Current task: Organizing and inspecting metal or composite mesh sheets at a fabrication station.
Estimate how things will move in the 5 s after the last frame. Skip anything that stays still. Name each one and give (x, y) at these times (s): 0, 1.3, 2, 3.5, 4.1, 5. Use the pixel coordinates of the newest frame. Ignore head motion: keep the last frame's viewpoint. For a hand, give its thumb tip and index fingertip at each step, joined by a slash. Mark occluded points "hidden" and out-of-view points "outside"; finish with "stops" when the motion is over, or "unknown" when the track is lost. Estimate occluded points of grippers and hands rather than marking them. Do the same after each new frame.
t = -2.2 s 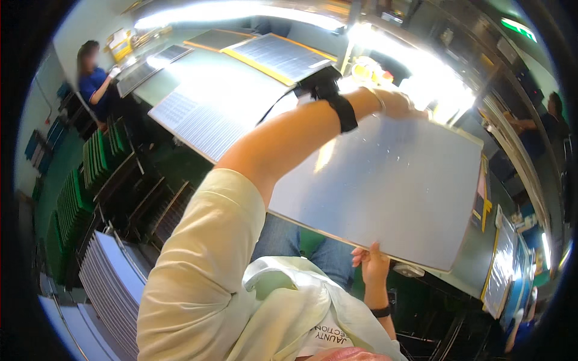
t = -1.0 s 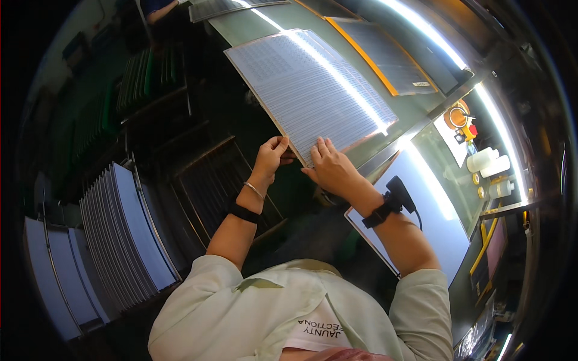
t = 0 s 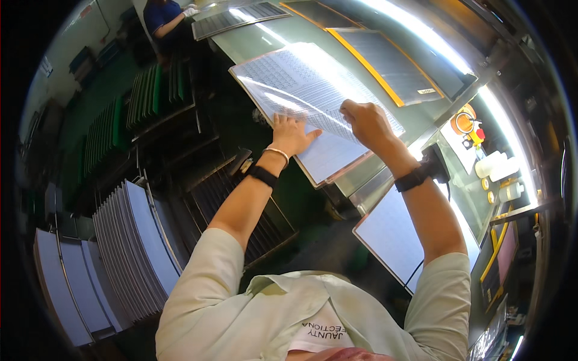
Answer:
blue-gray copper-edged panel: (406, 230) (406, 230) (406, 230) (406, 230) (406, 230) (470, 198)
clear film with fine mesh pattern: (312, 95) (430, 251) (428, 250) (411, 240) (414, 240) hidden
left hand: (316, 129)/(304, 111) (401, 173)/(401, 174) (390, 175)/(389, 173) (406, 170)/(408, 152) (397, 178)/(396, 153) (373, 264)/(366, 267)
right hand: (355, 109)/(349, 108) (441, 320)/(440, 322) (438, 320)/(438, 324) (472, 257)/(476, 247) (427, 336)/(437, 325) (530, 267)/(532, 263)

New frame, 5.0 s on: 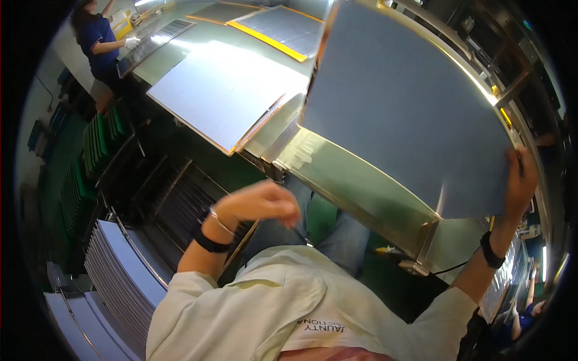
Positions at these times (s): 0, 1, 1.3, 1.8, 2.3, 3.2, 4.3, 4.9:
blue-gray copper-edged panel: (402, 113) (367, 157) (360, 171) (371, 175) stops
left hand: (291, 208)/(295, 215) (312, 219)/(323, 217) (310, 208)/(316, 220) (298, 210)/(299, 218) (241, 218)/(240, 223) (278, 220)/(272, 221) (285, 210)/(280, 208) (288, 201)/(284, 199)
right hand: (505, 150)/(505, 145) (487, 150)/(493, 149) (441, 135)/(444, 127) (406, 284)/(401, 284) (311, 315)/(312, 310) (273, 309)/(272, 306) (287, 346)/(276, 341) outside

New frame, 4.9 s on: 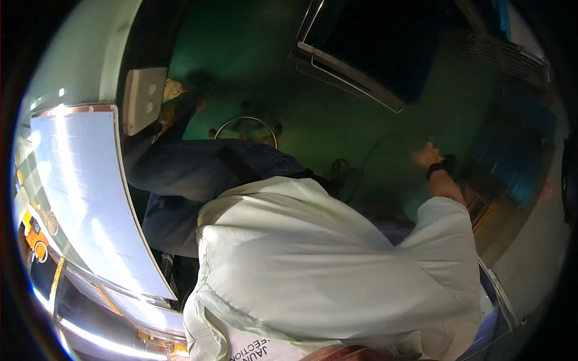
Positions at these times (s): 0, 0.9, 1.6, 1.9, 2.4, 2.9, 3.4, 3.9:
blue-gray copper-edged panel: (140, 311) (140, 311) (140, 311) (156, 310) (160, 319) (163, 324) (127, 359) (166, 308)
left hand: (178, 279)/(178, 276) (206, 295)/(199, 280) (192, 310)/(187, 303) (182, 311)/(187, 301) (181, 314)/(188, 305) (185, 334)/(193, 331) outside/(196, 358) (191, 319)/(183, 315)

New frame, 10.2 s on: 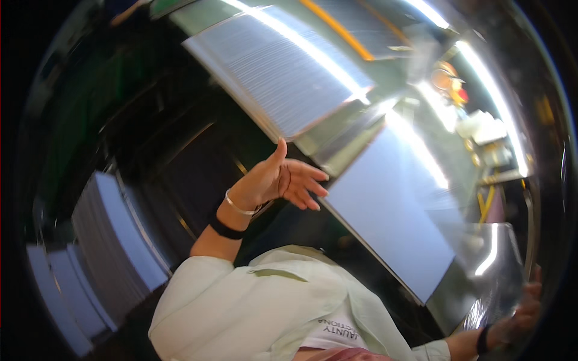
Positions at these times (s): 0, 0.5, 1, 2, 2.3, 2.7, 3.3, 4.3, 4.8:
blue-gray copper-edged panel: (397, 208) (397, 208) (397, 208) (397, 208) (397, 208) (397, 208) (397, 208) (397, 208) (375, 229)
clear film with dark circle pattern: (470, 262) (396, 224) (390, 223) (396, 216) (391, 217) (395, 209) (393, 213) (392, 208) (374, 228)
left hand: (278, 139)/(323, 179) (331, 194)/(329, 192) (310, 189)/(310, 186) (312, 187)/(312, 185) (318, 194)/(319, 190) (318, 192)/(319, 184) (314, 191)/(324, 169) (383, 133)/(379, 110) (294, 186)/(290, 191)
right hand: (533, 309)/(529, 303) (426, 308)/(426, 303) (410, 311)/(408, 308) (418, 301)/(417, 305) (418, 310)/(416, 315) (421, 308)/(420, 310) (459, 229)/(462, 222) (417, 297)/(431, 288) (409, 308)/(407, 296)

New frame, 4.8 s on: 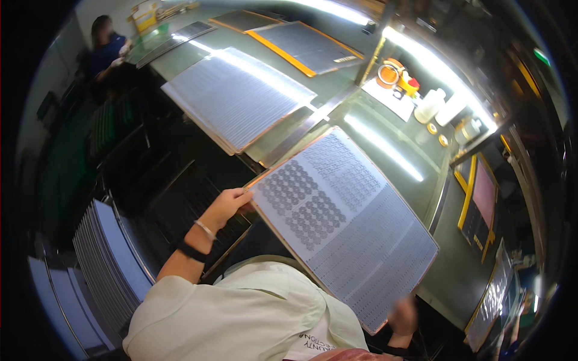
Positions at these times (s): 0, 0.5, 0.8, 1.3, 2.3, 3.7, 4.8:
blue-gray copper-edged panel: (343, 226) (472, 73) outside outside hidden hidden hidden
blue-gray copper-edged panel: hidden hidden hidden hidden (174, 185) (350, 153) (355, 171)
left hand: (251, 191)/(251, 197) (266, 96)/(292, 106) (248, 184)/(256, 190) (201, 225)/(202, 227) (169, 191)/(169, 198) (302, 208)/(308, 219) (205, 160)/(208, 158)
right hand: (402, 303)/(398, 291) (490, 216)/(488, 198) (461, 14)/(455, 9) outside (335, 203)/(330, 202) (465, 179)/(460, 179) (244, 159)/(248, 138)

